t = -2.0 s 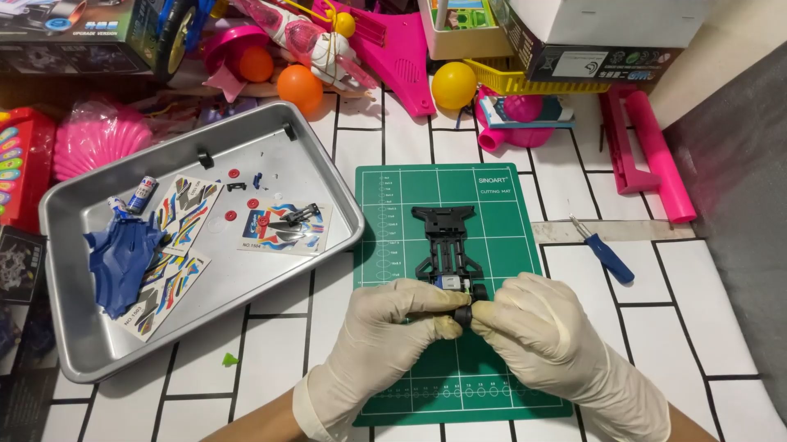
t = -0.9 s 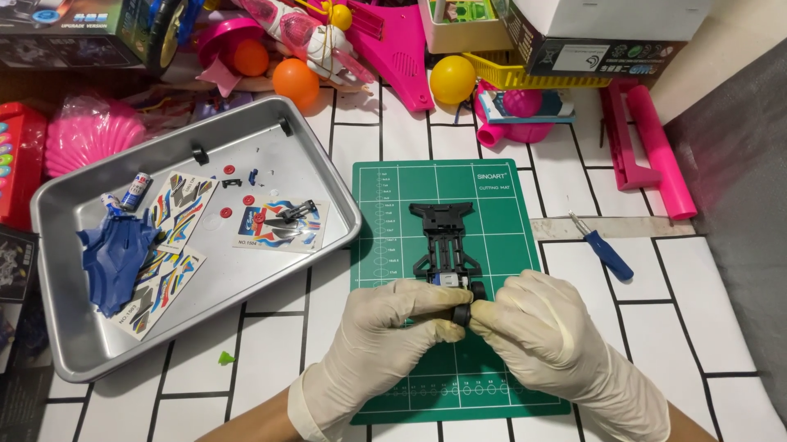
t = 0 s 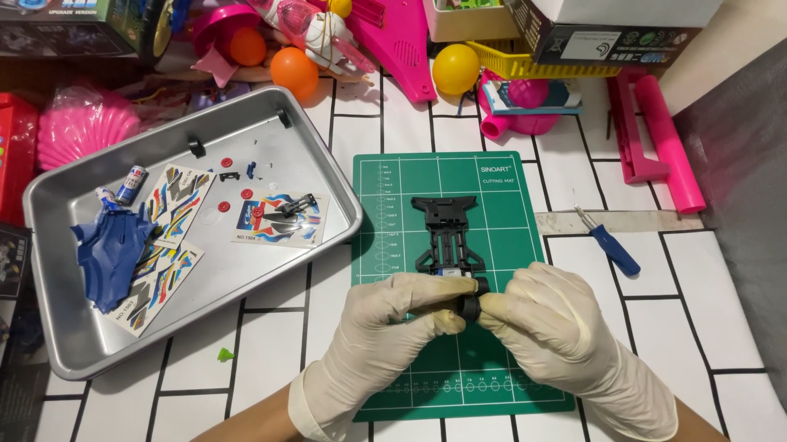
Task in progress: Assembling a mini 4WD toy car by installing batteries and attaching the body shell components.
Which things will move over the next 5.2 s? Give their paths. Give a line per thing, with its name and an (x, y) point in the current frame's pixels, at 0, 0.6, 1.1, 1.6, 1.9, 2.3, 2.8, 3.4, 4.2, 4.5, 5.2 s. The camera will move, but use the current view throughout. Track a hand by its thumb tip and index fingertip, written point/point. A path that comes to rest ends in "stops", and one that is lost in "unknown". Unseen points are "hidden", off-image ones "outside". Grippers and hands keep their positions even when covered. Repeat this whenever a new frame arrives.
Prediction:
black toy wheel: (469, 307) (465, 312) (466, 318) (465, 306) (456, 296) (456, 306) (452, 304) hidden hidden hidden hidden
thin metal axle with wheel: hidden hidden hidden hidden hidden (475, 304) (475, 300) (490, 263) (508, 216) (497, 222) (485, 221)
small black plastic part: (197, 149) (197, 149) (197, 149) (197, 149) (197, 149) (197, 149) (197, 149) (197, 149) hidden hidden (233, 140)
left hand: (460, 323)/(463, 286) (461, 322)/(458, 305) (466, 328)/(458, 314) (463, 320)/(464, 290) (452, 308)/(455, 279) (458, 321)/(454, 296) (456, 311)/(459, 287) (465, 329)/(465, 298) (203, 143)/(190, 139) (198, 139)/(196, 131) (239, 146)/(241, 122)
right hand: (480, 310)/(483, 308) (472, 314)/(474, 310) (471, 319)/(478, 319) (475, 311)/(477, 301) (485, 301)/(479, 290) (480, 311)/(476, 303) (483, 307)/(475, 296) (472, 307)/(479, 302) (520, 234)/(516, 220) (511, 225)/(507, 216) (504, 217)/(495, 213)

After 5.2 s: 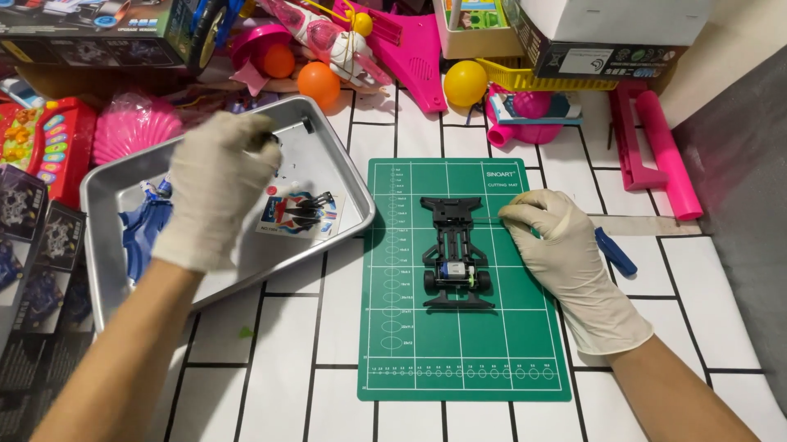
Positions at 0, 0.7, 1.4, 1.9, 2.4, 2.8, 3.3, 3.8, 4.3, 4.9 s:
left hand: (269, 147)/(273, 126) (421, 249)/(429, 214) (418, 254)/(429, 226) (418, 255)/(432, 226) (419, 257)/(434, 227) (421, 257)/(435, 228) (419, 240)/(434, 222) (427, 240)/(433, 221) stops
right hand: (508, 218)/(499, 214) (505, 218)/(497, 214) (487, 237)/(480, 222) (483, 240)/(478, 225) (486, 243)/(482, 224) stops

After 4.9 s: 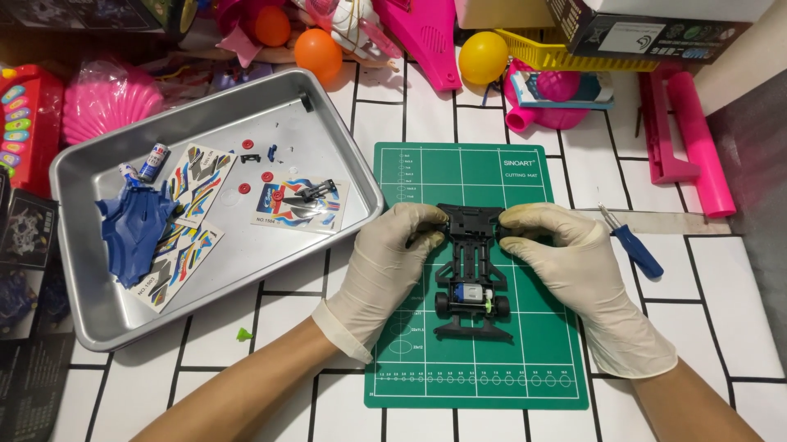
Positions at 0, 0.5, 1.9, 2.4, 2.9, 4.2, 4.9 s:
black toy car chassis: (471, 269) (472, 270) (469, 273) (468, 276) (472, 278) (475, 272) (496, 288)
thin metal axle with wheel: (502, 231) (503, 232) (502, 237) (502, 241) (502, 241) (509, 231) (534, 250)
left hand: (438, 235)/(442, 216) (442, 237)/(445, 219) (446, 237)/(449, 218) (447, 237)/(452, 221) (447, 241)/(452, 226) (446, 235)/(447, 214) (476, 253)/(473, 233)
right hand: (497, 242)/(502, 220) (499, 242)/(502, 220) (503, 244)/(501, 221) (499, 248)/(500, 223) (496, 251)/(500, 225) (506, 247)/(531, 202) (479, 263)/(504, 215)

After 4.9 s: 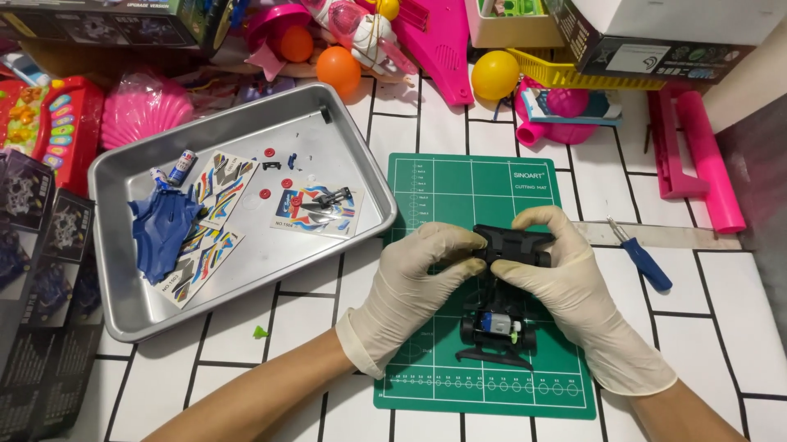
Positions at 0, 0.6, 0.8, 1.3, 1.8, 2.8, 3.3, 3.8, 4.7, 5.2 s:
black toy car chassis: (503, 295) (515, 300) (515, 300) (514, 299) (515, 301) (511, 303) (511, 307) (512, 310) (507, 319) (503, 309)
black toy wheel: hidden (487, 258) (487, 257) (487, 256) (487, 258) (477, 261) (480, 264) (478, 268) (480, 274) (477, 266)
thin metal axle with wheel: (541, 259) (549, 262) (550, 261) (550, 260) (550, 261) (549, 266) (549, 269) (549, 271) (544, 276) (542, 274)
small black plastic part: (326, 115) (325, 109) (325, 107) (325, 103) (346, 105) hidden hidden hidden hidden hidden
left hand: (484, 260)/(481, 240) (331, 113)/(328, 108) (329, 108)/(319, 100) (320, 113)/(327, 96) (351, 120)/(359, 88) (481, 277)/(476, 241) (475, 278)/(470, 247) (479, 281)/(477, 255) (469, 287)/(473, 269) (477, 275)/(471, 251)
right hand: (487, 270)/(512, 225) (494, 269)/(524, 231) (494, 270)/(523, 232) (495, 265)/(522, 231) (493, 270)/(521, 233) (480, 275)/(516, 233) (480, 278)/(514, 232) (481, 280)/(513, 235) (487, 285)/(507, 243) (475, 278)/(511, 236)

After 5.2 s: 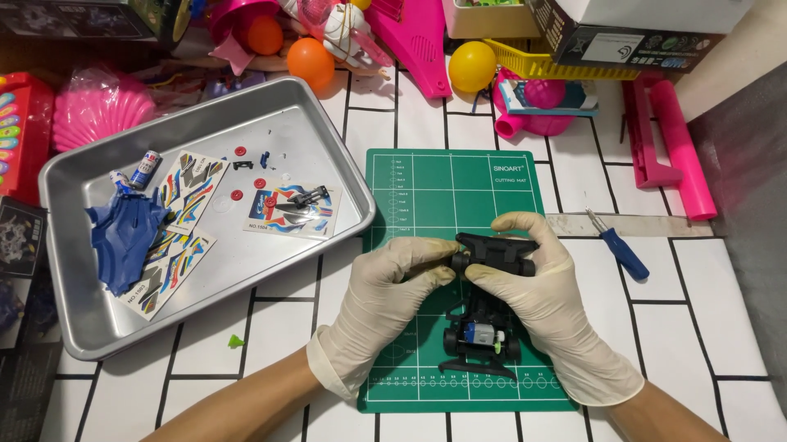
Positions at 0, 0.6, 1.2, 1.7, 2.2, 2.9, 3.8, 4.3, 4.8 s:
black toy wheel: (460, 262) (459, 268) (459, 267) (459, 264) (458, 264) (460, 271) (465, 274) stops
left hand: (460, 271)/(453, 247) (459, 277)/(453, 254) (457, 276)/(452, 255) (459, 270)/(454, 247) (457, 272)/(452, 245) (463, 280)/(453, 256) (463, 284)/(458, 263) stops

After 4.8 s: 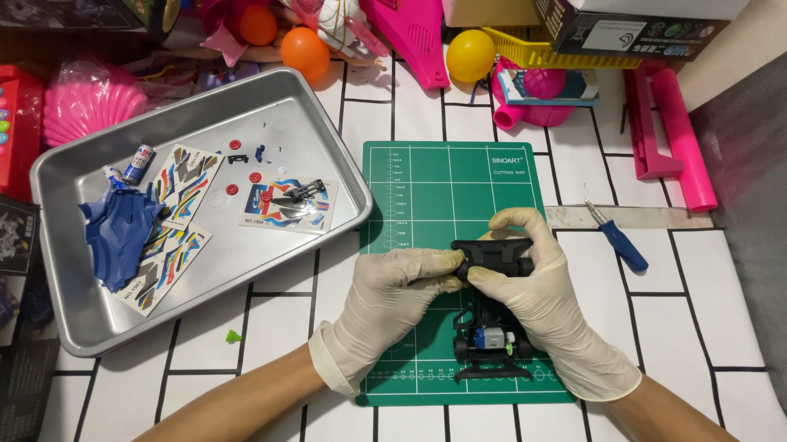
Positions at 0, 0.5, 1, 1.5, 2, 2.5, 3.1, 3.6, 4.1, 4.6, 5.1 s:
black toy car chassis: (493, 309) (482, 295) (472, 289) stops
black toy wheel: (464, 271) (453, 253) (441, 247) stops
thin metal axle with wheel: (525, 265) (512, 255) (500, 245) (495, 246) stops
blue and white AA battery: (139, 165) (139, 165) (139, 165) (139, 165) (139, 165) (139, 165) (139, 165) (144, 158) (167, 151) (338, 196) (342, 194)
blue and white AA battery: (114, 179) (114, 179) (114, 179) (114, 179) (114, 179) (114, 179) (114, 179) (181, 196) (248, 214) (317, 232) (324, 224)
blue car body shell: (120, 235) (120, 235) (120, 235) (120, 235) (120, 235) (120, 235) (120, 235) (120, 235) (139, 239) stops
left hand: (464, 279)/(460, 261) (462, 269)/(451, 238) (442, 259)/(435, 221) (431, 259)/(437, 239) (432, 255)/(439, 245) (287, 175)/(297, 165) (288, 225)/(305, 213) (161, 162)/(129, 169) (176, 164)/(160, 161) (336, 209)/(325, 204) (328, 209)/(337, 189)
right hand: (468, 270)/(497, 229) (484, 244)/(497, 204) (489, 264)/(504, 203) (488, 259)/(494, 226) (499, 252)/(495, 232) (502, 247)/(495, 233) (501, 243)/(499, 235) (508, 240)/(504, 232) (509, 240)/(507, 234) (500, 253)/(499, 246) (502, 255)/(496, 250)

